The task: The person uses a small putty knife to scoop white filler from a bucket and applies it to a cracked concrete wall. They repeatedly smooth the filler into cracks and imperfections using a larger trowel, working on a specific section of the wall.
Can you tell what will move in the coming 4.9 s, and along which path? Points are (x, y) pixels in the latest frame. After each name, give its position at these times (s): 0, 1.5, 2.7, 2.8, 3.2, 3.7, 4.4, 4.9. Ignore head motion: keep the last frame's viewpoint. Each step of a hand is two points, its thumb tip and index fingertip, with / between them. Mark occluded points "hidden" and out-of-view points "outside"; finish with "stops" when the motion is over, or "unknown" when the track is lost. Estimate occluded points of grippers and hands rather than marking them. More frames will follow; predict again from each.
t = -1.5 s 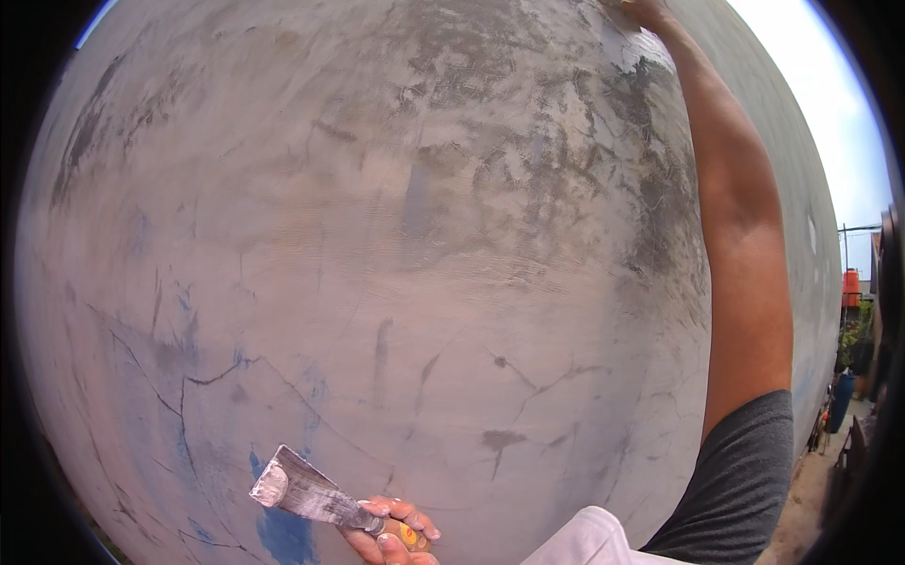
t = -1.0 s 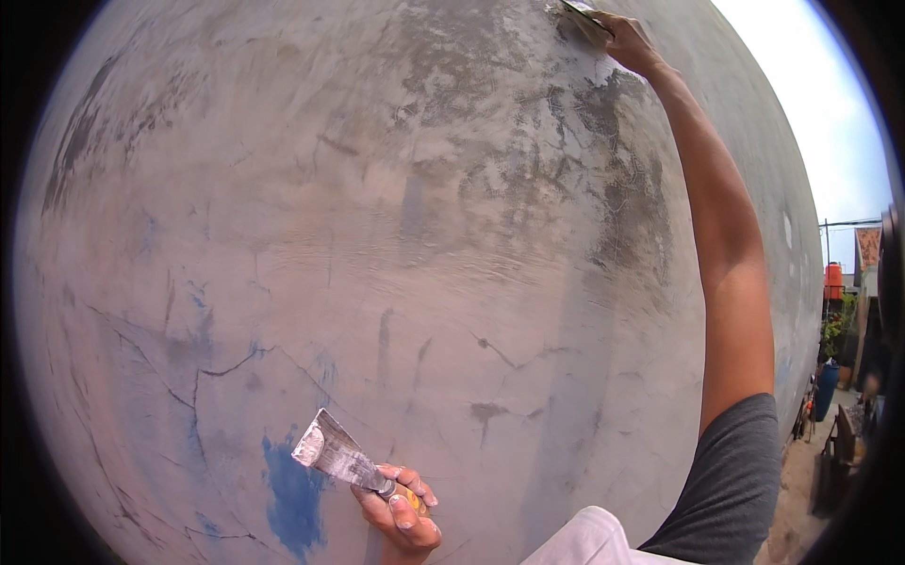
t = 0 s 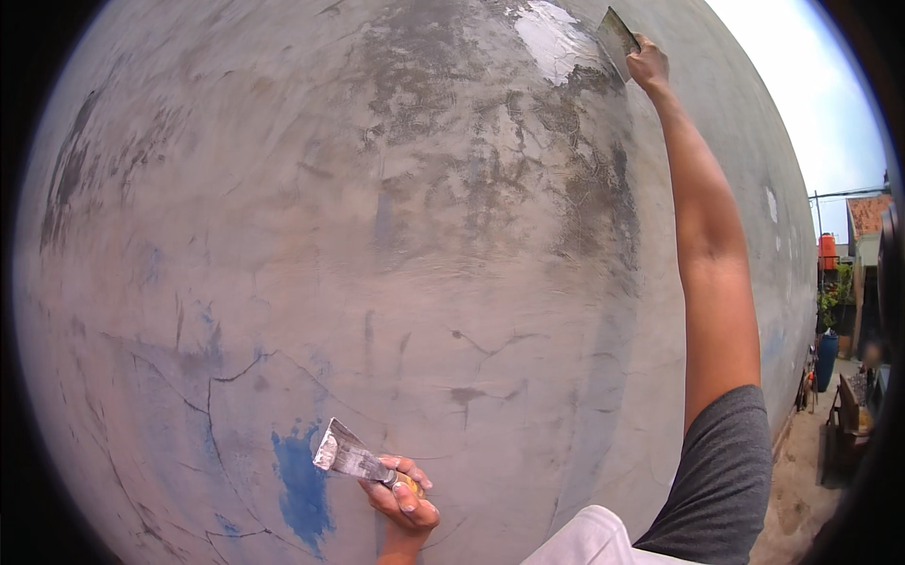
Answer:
small putty knife with yellow handle: (371, 468) (399, 487) (385, 464) (370, 449) (369, 543) outside outside hidden
wide rectangular metal trowel: (618, 42) (517, 2) (460, 17) (464, 40) (544, 242) outside outside hidden
left hand: (400, 488)/(371, 451) (408, 504)/(422, 486) (410, 481)/(397, 457) (402, 470)/(393, 446) (392, 564)/(401, 550) outside outside unknown
right hand: (633, 53)/(629, 30) (519, 6)/outside (491, 38)/(470, 28) (502, 53)/(484, 45) (604, 261)/(573, 236) outside unknown

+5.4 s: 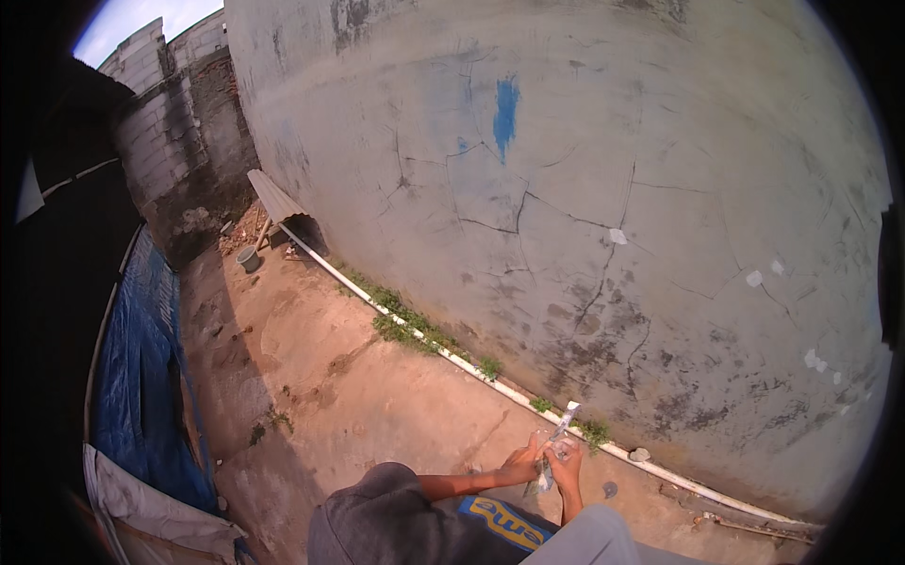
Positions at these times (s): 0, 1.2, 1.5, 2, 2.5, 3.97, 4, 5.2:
small putty knife with yellow handle: (560, 431) (623, 495) (622, 488) (618, 483) (642, 449) (603, 488) (603, 484) (612, 469)
wide rectangular metal trowel: (546, 470) (598, 440) (602, 438) (598, 436) (591, 448) (583, 440) (583, 442) (583, 456)
left hand: (537, 465)/(536, 433) (586, 445)/(589, 424) (587, 444)/(596, 422) (586, 442)/(590, 420) (575, 450)/(585, 429) (566, 451)/(573, 429) (567, 452)/(574, 429) (568, 462)/(583, 434)
right hand: (546, 450)/(553, 447) (623, 515)/(627, 504) (618, 508)/(623, 496) (615, 502)/(621, 489) (635, 472)/(641, 461) (603, 511)/(610, 499) (603, 508)/(610, 497) (611, 488)/(617, 478)

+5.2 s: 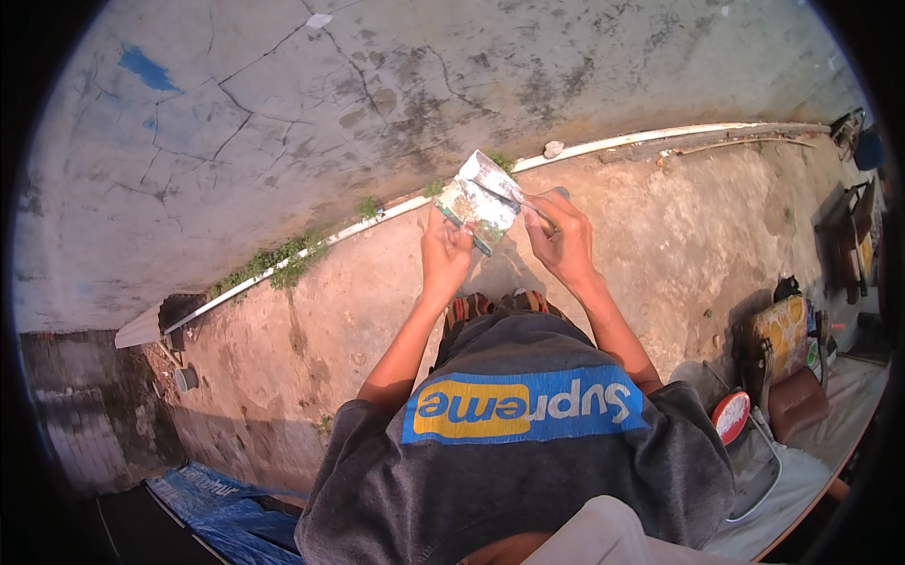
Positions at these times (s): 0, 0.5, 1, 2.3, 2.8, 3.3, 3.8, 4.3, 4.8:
small putty knife with yellow handle: (512, 194) (536, 216) (574, 163) (552, 230) (528, 202) (518, 191) outside hidden hidden
wide rectangular metal trowel: (477, 206) (450, 196) (447, 194) (422, 311) (388, 279) (348, 239) (303, 192) (146, 89) (134, 44)
left hand: (470, 225)/(455, 190) (445, 214)/(426, 192) (434, 201)/(445, 189) (415, 315)/(418, 320) (412, 290)/(414, 292) (408, 272)/(408, 271) (304, 199)/(297, 200) (155, 78)/(161, 65) (136, 36)/(165, 6)
right hand: (531, 210)/(527, 197) (560, 236)/(555, 224) (582, 196)/(582, 179) (564, 234)/(550, 237) (546, 215)/(538, 220) (540, 185)/(530, 190) outside unknown

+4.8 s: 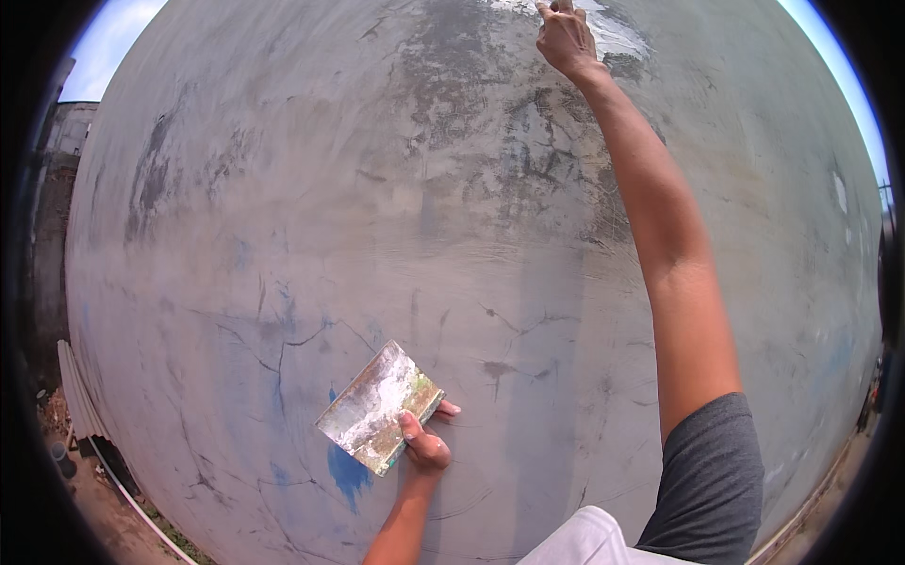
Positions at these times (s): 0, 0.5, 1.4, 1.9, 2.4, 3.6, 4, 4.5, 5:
small putty knife with yellow handle: (554, 6) (523, 9) (517, 10) (529, 15) (529, 24) (511, 19) (542, 6) stops
wide rectangular metal trowel: (379, 407) (384, 409) (388, 412) (396, 413) (413, 410) (427, 411) (437, 413) stops
left hand: (401, 413)/(441, 403) (413, 416)/(445, 408) (419, 418)/(445, 411) (423, 416)/(453, 408) (439, 415)/(457, 406) (454, 420)/(467, 407) (461, 423)/(471, 406) stops
right hand: (542, 33)/(540, 24) (536, 30)/(536, 23) (530, 19)/(532, 13) (549, 26)/(542, 17) (540, 38)/(531, 28) (525, 36)/(523, 31) (553, 22)/(549, 14) (556, 18)/(545, 7) (561, 13)/(548, 3)

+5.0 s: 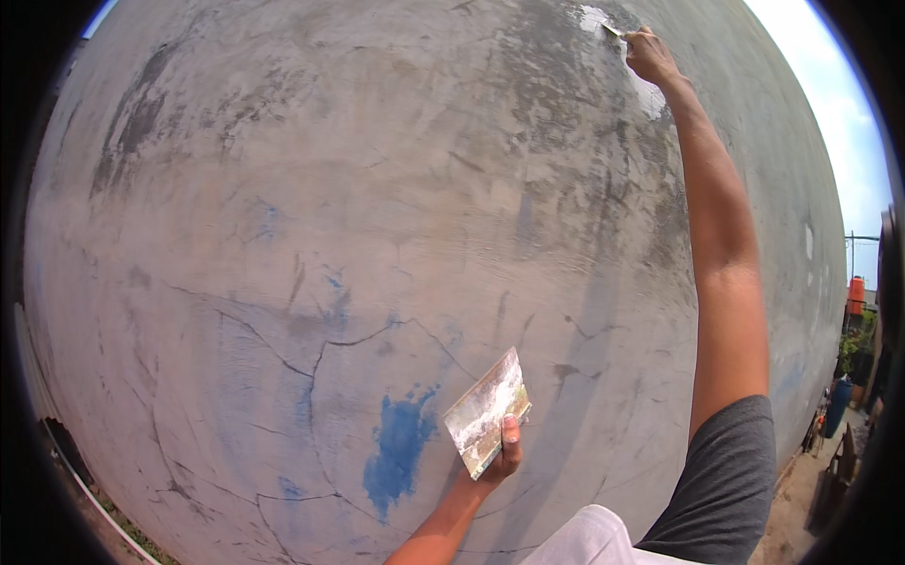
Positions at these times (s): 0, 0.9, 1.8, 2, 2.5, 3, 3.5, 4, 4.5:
small putty knife with yellow handle: (621, 35) (613, 36) (594, 49) (610, 23) (599, 24) (573, 69) (609, 532) hidden hidden
wide rectangular metal trowel: (488, 412) (487, 415) (487, 414) (493, 417) (489, 417) (478, 410) (432, 426) outside outside
left hand: (516, 424)/(513, 403) (518, 428)/(512, 405) (517, 426)/(515, 408) (524, 430)/(519, 409) (520, 428)/(514, 406) (510, 416)/(515, 403) (455, 441)/(473, 429) unknown
right hand: (634, 52)/(621, 38) (621, 47)/(609, 36) (615, 51)/(600, 43) (619, 28)/(609, 19) (609, 31)/(597, 23) (594, 92)/(580, 79) (625, 547)/(616, 537) unknown

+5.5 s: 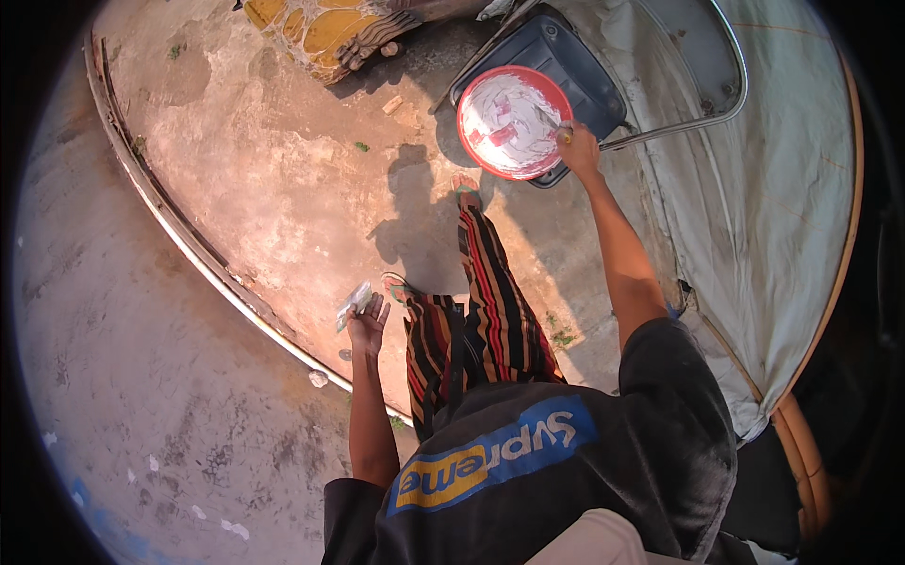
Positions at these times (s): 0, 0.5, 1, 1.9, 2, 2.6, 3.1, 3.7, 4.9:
small putty knife with yellow handle: (554, 126) (522, 117) (500, 126) (409, 185) (398, 201) (346, 475) (422, 530) (439, 524) (455, 519)
wide rectangular metal trowel: (353, 307) (432, 134) (435, 126) (380, 284) (384, 282) (399, 394) (368, 366) (330, 394) (342, 410)
left hand: (350, 303)/(365, 292) (428, 133)/(447, 126) (433, 127)/(456, 120) (382, 291)/(388, 293) (394, 285)/(392, 281) (395, 393)/(402, 374) (381, 402)/(394, 377) (358, 408)/(370, 381) (364, 414)/(371, 386)
right hand: (562, 133)/(565, 126) (523, 117)/(523, 105) (504, 129)/(501, 121) (428, 165)/(416, 180) (403, 183)/(397, 198) (347, 470)/(355, 471) (419, 526)/(426, 524) (431, 520)/(441, 518) (444, 516)/(456, 513)

